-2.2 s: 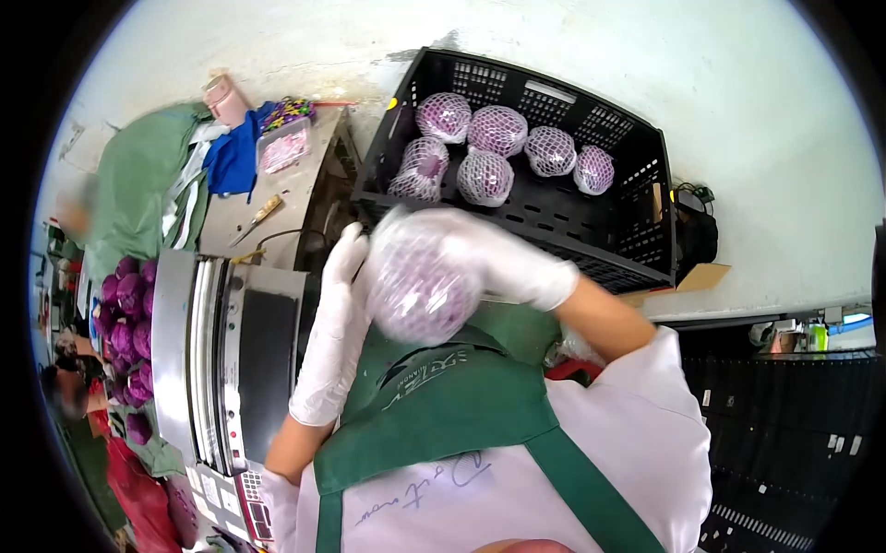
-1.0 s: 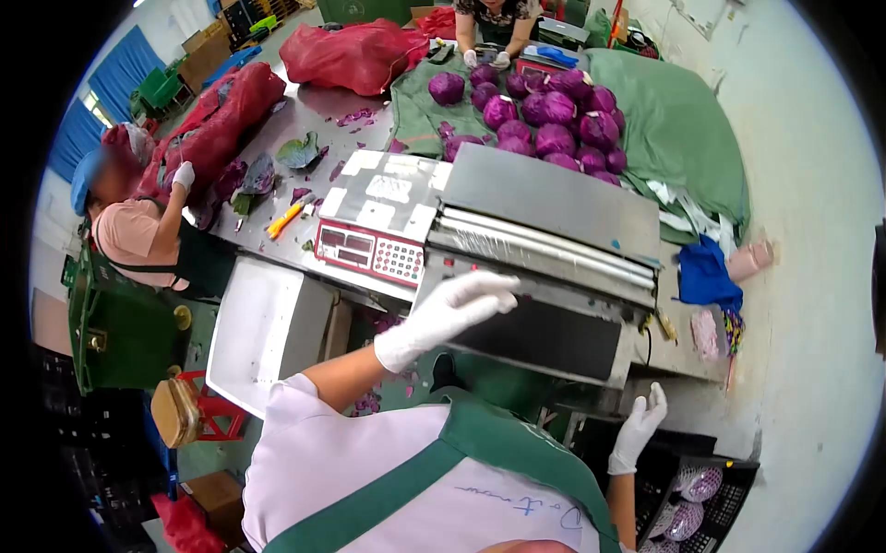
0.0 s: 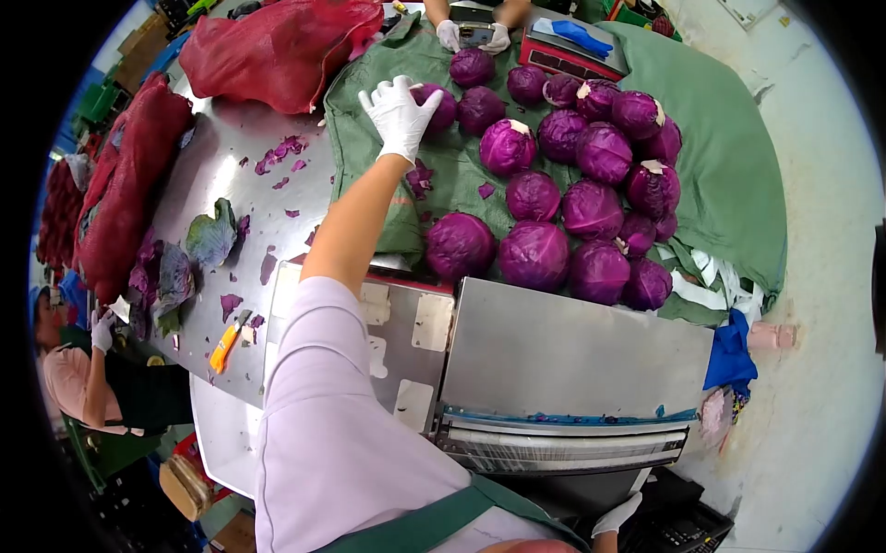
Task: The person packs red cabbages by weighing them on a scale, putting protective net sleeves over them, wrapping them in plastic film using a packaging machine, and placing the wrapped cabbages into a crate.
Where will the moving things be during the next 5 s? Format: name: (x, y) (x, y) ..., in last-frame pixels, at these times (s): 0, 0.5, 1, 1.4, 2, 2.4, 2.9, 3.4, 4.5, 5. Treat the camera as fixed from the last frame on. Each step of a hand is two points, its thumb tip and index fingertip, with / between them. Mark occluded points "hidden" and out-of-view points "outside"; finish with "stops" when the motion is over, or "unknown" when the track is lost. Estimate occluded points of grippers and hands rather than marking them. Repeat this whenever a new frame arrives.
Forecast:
red cabbage: (431, 111) (408, 120) (334, 335) (349, 361) (319, 334) (331, 356) (328, 361) (328, 361) (328, 361) (354, 401)
white foam net sleeve: hidden hidden hidden hidden hidden hidden (773, 323) outside (304, 385) (341, 392)
left hand: (443, 103)/(408, 80) (397, 102)/(383, 111) (350, 376)/(291, 310) (368, 398)/(308, 353) (328, 355)/(273, 316) (338, 387)/(281, 353) (434, 538)/(433, 517) outside (248, 378)/(247, 365) (306, 386)/(317, 379)
right hand: (638, 491)/(627, 478) (637, 489)/(627, 488) (637, 488)/(626, 486) (655, 486)/(657, 480) (733, 394)/(736, 390) (694, 298)/(691, 293) (773, 345)/(769, 343) outside (355, 384)/(371, 359) (351, 354)/(344, 352)

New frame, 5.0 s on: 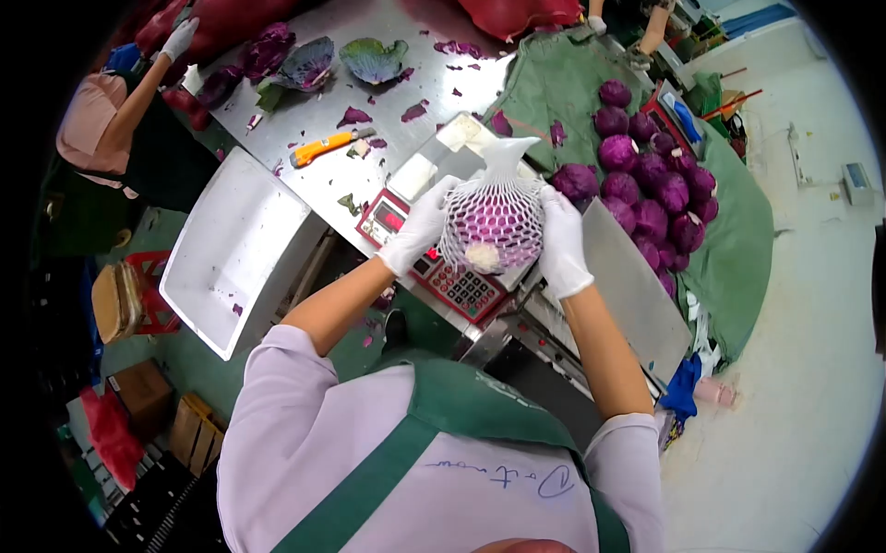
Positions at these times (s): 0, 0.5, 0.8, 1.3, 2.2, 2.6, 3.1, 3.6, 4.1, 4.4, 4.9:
red cabbage: (494, 228) (503, 398) (562, 449) (652, 428) (651, 326) (664, 339) (664, 339) (668, 332) (611, 431) (588, 432) (604, 439)
white foam net sleeve: (494, 214) (501, 405) (563, 450) (653, 426) (646, 331) (661, 340) (661, 340) (666, 332) (608, 430) (586, 430) (601, 438)
sheet of clear plastic film: hidden hidden hidden hidden hidden hidden (632, 388) (650, 345) (603, 396) (580, 412) (598, 436)
left hand: (467, 195)/(473, 197) (466, 293)/(506, 307) (565, 393)/(587, 402) (650, 386)/(646, 382) (666, 297)/(658, 297) (579, 298)/(608, 299) (609, 355)/(604, 354) (646, 348)/(682, 298) (626, 397)/(615, 420) (578, 424)/(559, 418) (562, 391)/(560, 402)
right hand: (542, 187)/(524, 187) (563, 422)/(543, 426) (611, 406)/(597, 403) (707, 422)/(705, 401) (677, 324)/(663, 313) (668, 395)/(676, 380) (655, 411)/(655, 413) (654, 345)/(688, 313) (639, 444)/(619, 404) (608, 440)/(585, 420) (629, 452)/(617, 459)

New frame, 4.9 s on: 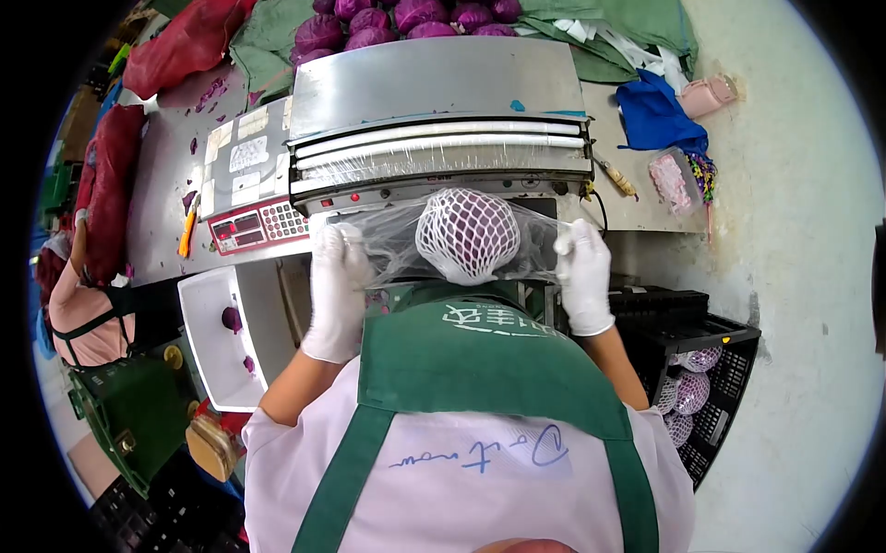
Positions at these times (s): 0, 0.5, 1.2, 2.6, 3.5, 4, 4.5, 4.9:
red cabbage: (468, 235) (477, 296) (411, 375) hidden hidden hidden hidden hidden
white foam net sleeve: (468, 236) (477, 296) (411, 373) hidden hidden hidden hidden hidden
sheet of clear plastic film: (464, 238) (477, 298) (413, 368) hidden hidden hidden hidden hidden
red cabbage: (318, 36) hidden hidden hidden (340, 30) (230, 91) (250, 136) (227, 169)
left hand: (330, 228)/(347, 239) (464, 301)/(474, 294) (417, 290)/(442, 329) (514, 372)/(527, 356) (344, 22)/(316, 20) (242, 92)/(237, 56) (253, 155)/(236, 110) (225, 169)/(195, 144)
right hand: (576, 226)/(565, 249) (494, 288)/(485, 285) (456, 292)/(459, 298) (688, 449)/(698, 442) (598, 284)/(587, 274) (593, 279)/(581, 271) (667, 201)/(666, 189) (624, 94)/(618, 88)

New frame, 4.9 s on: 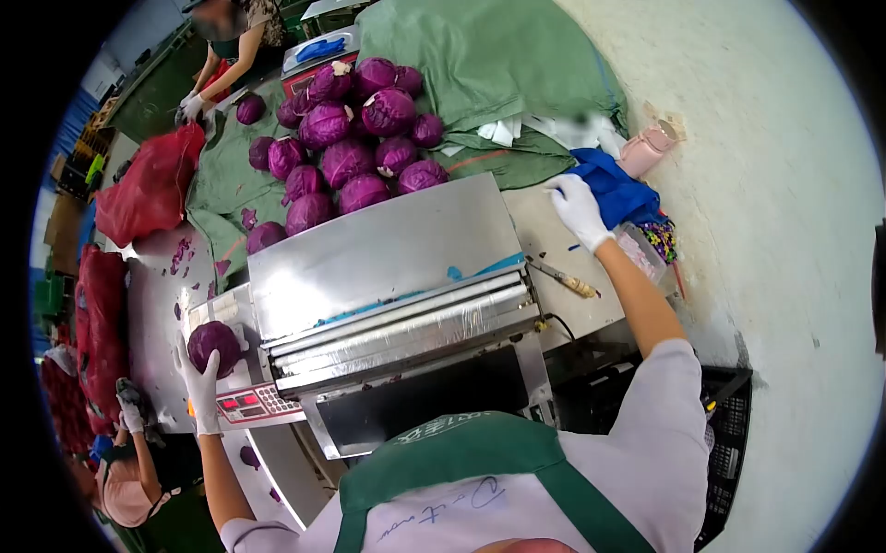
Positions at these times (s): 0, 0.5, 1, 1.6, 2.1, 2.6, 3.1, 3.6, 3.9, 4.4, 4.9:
red cabbage: (215, 348) (213, 350) (213, 350) (213, 350) (213, 350) (213, 350) (213, 350) (221, 376) (236, 452) (349, 491) (367, 317)
white foam net sleeve: hidden (509, 119) (421, 357) (297, 477) (264, 514) (259, 455) (219, 375) (219, 366) (247, 452) (347, 484) (372, 318)
white foam net sleeve: hidden hidden hidden (343, 516) (361, 209) (200, 394) hidden hidden hidden hidden hidden
left hand: (213, 353)/(180, 331) (195, 402)/(171, 389) (327, 411)/(278, 371) (227, 463)/(228, 448) (207, 462)/(206, 453) (191, 426)/(192, 421) (188, 389)/(192, 384) (201, 384)/(202, 375) (204, 430)/(224, 415) (271, 473)/(280, 451) (299, 311)/(317, 286)
right hand: (556, 191)/(549, 185) (518, 110)/(516, 105) (372, 348)/(369, 321) (340, 534)/(336, 506) (296, 211)/(294, 179) (227, 422)/(225, 417) (218, 361)/(227, 345) (201, 336)/(208, 342) (203, 434)/(211, 439) (354, 450)/(340, 443) (383, 266)/(354, 279)

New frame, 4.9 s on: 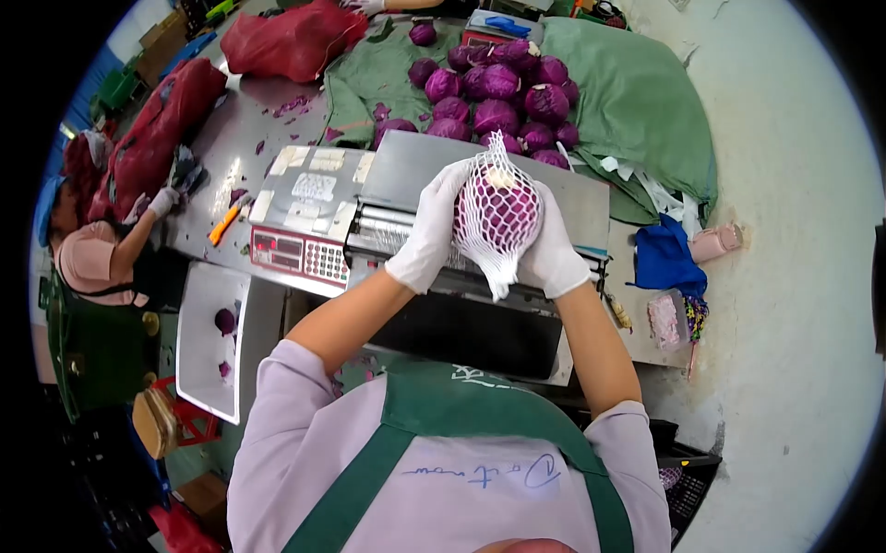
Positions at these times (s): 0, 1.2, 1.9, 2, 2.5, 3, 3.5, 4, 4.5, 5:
red cabbage: (497, 212) (489, 175) (490, 173) (493, 186) (475, 328) (471, 338) (479, 388) (493, 402) (400, 405) (405, 418)
white foam net sleeve: (497, 216) (490, 175) (490, 173) (493, 186) (475, 328) (471, 338) (479, 388) (493, 402) (400, 405) (405, 418)
sheet of clear plastic film: hidden (477, 257) (500, 204) (496, 202) (458, 304) (467, 339) (471, 389) (493, 399) (399, 402) (408, 419)
left hand: (463, 167)/(480, 163) (396, 229)/(425, 226) (473, 201)/(476, 140) (478, 191)/(481, 162) (457, 284)/(475, 334) (386, 328)/(395, 339) (414, 370)/(417, 375) (487, 376)/(498, 364) (400, 333)/(424, 369) (431, 352)/(451, 393)
right hand: (534, 183)/(505, 179) (559, 269)/(551, 263) (510, 199)/(516, 142) (508, 225)/(521, 164) (507, 337)/(491, 333) (526, 363)/(524, 364) (537, 391)/(529, 395) (503, 353)/(513, 359) (436, 339)/(431, 340) (474, 414)/(462, 396)

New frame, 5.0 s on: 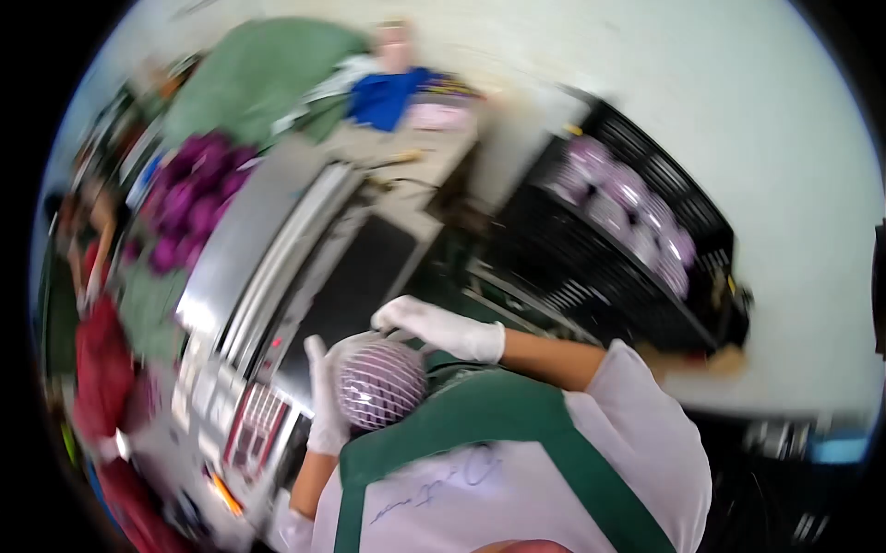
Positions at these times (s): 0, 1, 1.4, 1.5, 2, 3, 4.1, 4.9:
red cabbage: (379, 383) (674, 233) (604, 221) (598, 222) hidden hidden hidden hidden
white foam net sleeve: (379, 383) (674, 233) (604, 221) (598, 222) hidden hidden hidden hidden
sheet of clear plastic film: (379, 380) (676, 232) (606, 220) (599, 221) hidden hidden hidden hidden
small red cabbage with pale stem: (186, 161) (186, 161) (186, 161) (186, 161) (186, 161) (186, 161) (280, 222) (302, 211)
left hand: (319, 329)/(373, 330) (601, 205)/(618, 179) (589, 190)/(612, 175) (597, 175)/(614, 158) (490, 269)/(486, 226) (182, 177)/(155, 158) (212, 253)/(179, 223) (160, 208)/(150, 211)
right hand: (390, 315)/(382, 322) (704, 218)/(679, 217) (611, 220)/(610, 194) (599, 226)/(605, 190) (611, 193)/(599, 165) (441, 200)/(435, 209) (197, 262)/(183, 218) (248, 216)/(226, 185)

